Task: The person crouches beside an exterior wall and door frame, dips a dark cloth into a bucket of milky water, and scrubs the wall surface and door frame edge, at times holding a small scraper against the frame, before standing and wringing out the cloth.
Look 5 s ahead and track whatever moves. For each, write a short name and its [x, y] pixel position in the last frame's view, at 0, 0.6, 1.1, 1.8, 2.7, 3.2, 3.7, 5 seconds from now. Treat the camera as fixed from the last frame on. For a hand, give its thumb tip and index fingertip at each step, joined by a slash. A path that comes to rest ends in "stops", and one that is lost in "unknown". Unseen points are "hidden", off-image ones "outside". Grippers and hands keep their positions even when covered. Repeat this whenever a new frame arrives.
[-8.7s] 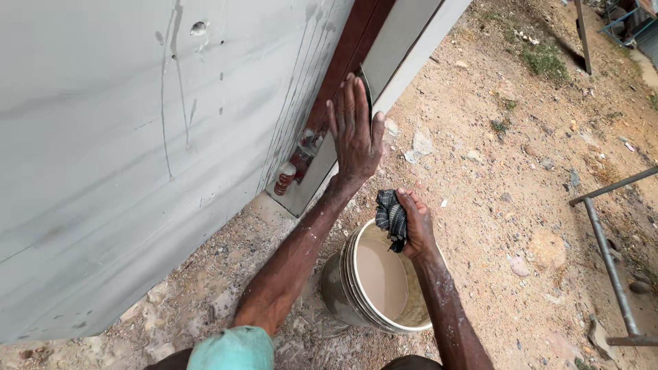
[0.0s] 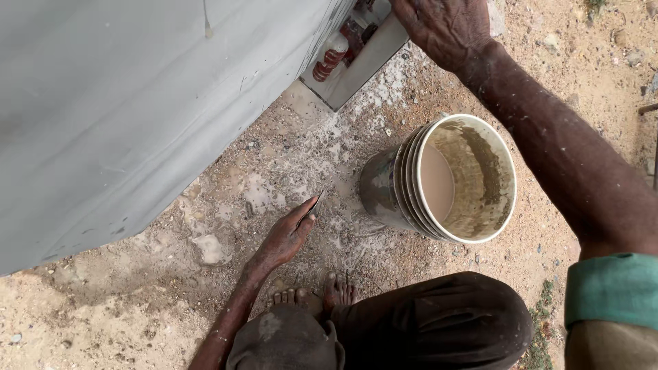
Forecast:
dark striped cloth: hidden [383, 64] [453, 138] [438, 174] [400, 135] [374, 109] [492, 102] [443, 200]
small flat scraper / sanding pad: [315, 207] [292, 248] [283, 240] [269, 232] [272, 217] [266, 209] outside hidden
left hand: [311, 221]/[313, 199] [290, 260]/[291, 240] [277, 240]/[280, 226] [267, 221]/[269, 212] [267, 212]/[269, 203] [259, 208]/[261, 192] [396, 34]/outside [493, 4]/outside
right hand: [415, 12]/outside [366, 92]/[347, 81] [448, 137]/[444, 120] [428, 162]/[428, 157] unknown

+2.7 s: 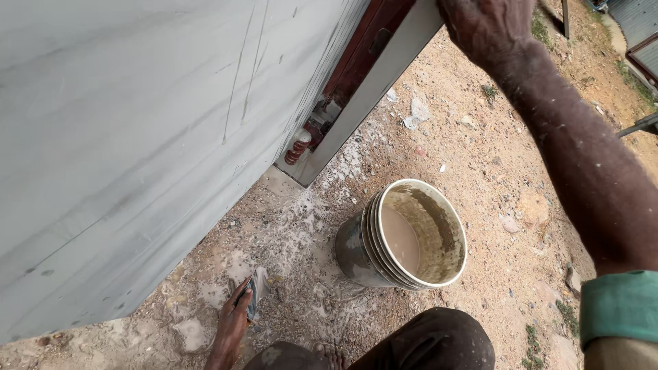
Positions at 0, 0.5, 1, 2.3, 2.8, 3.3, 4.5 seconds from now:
dark striped cloth: [363, 202] [338, 183] [424, 168] [411, 254] [411, 254] [407, 254] [404, 250]
small flat scraper / sanding pad: [254, 295] [249, 285] [331, 102] hidden [479, 22] hidden outside
left hand: [249, 289]/[250, 281] [242, 284]/[242, 269] [345, 128]/[323, 100] [410, 103]/[385, 80] [455, 50]/[424, 24] [500, 3]/outside outside

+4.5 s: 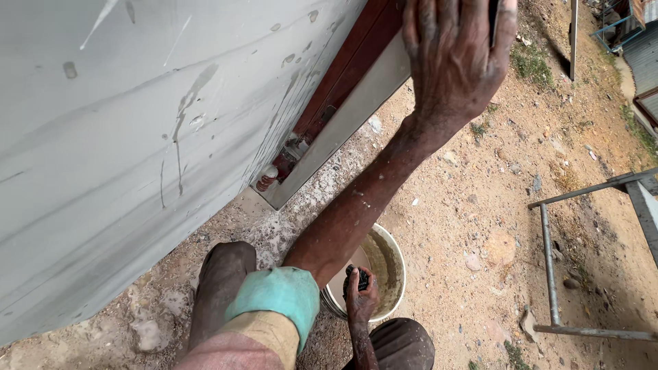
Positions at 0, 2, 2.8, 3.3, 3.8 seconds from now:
dark striped cloth: [359, 279] [360, 288] stops
small flat scraper / sanding pad: [492, 18] [310, 174] [324, 176] [310, 184] [297, 191]
left hand: [505, 20]/outside [317, 175]/[297, 158] [315, 182]/[307, 172] [313, 188]/[311, 182] [309, 186]/[296, 172]
right hand: [356, 271]/[359, 269] [361, 277]/[366, 276] stops

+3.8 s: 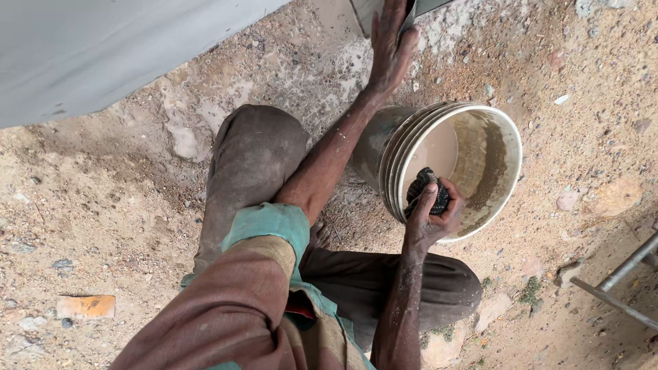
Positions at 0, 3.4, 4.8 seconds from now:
dark striped cloth: [427, 194] [415, 161] [417, 174]
right hand: [433, 183]/[443, 181] [416, 154]/[423, 149] [420, 165]/[427, 160]

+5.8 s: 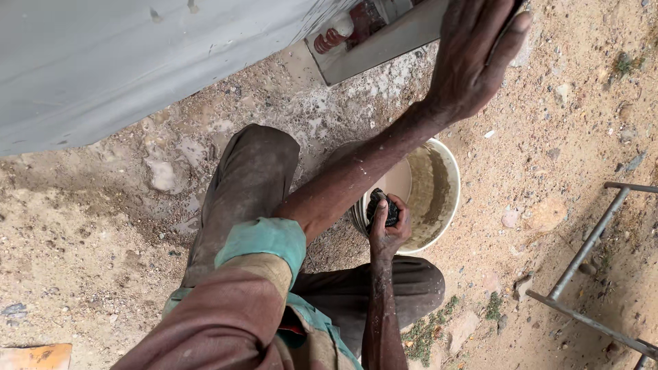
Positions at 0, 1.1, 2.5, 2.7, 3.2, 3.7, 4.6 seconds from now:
dark striped cloth: [382, 209] [379, 199] hidden hidden outside [382, 19] [423, 172]
small flat scraper / sanding pad: [508, 26] [361, 81] [331, 149] [327, 150] [317, 146] [315, 144] [301, 129]
left hand: [509, 46]/[512, 8] [366, 85]/[358, 58] [327, 132]/[328, 126] [322, 131]/[324, 124] [311, 132]/[314, 123] [308, 134]/[309, 125] [296, 115]/[299, 104]
right hand: [384, 200]/[390, 197] [365, 197]/[370, 191] unknown

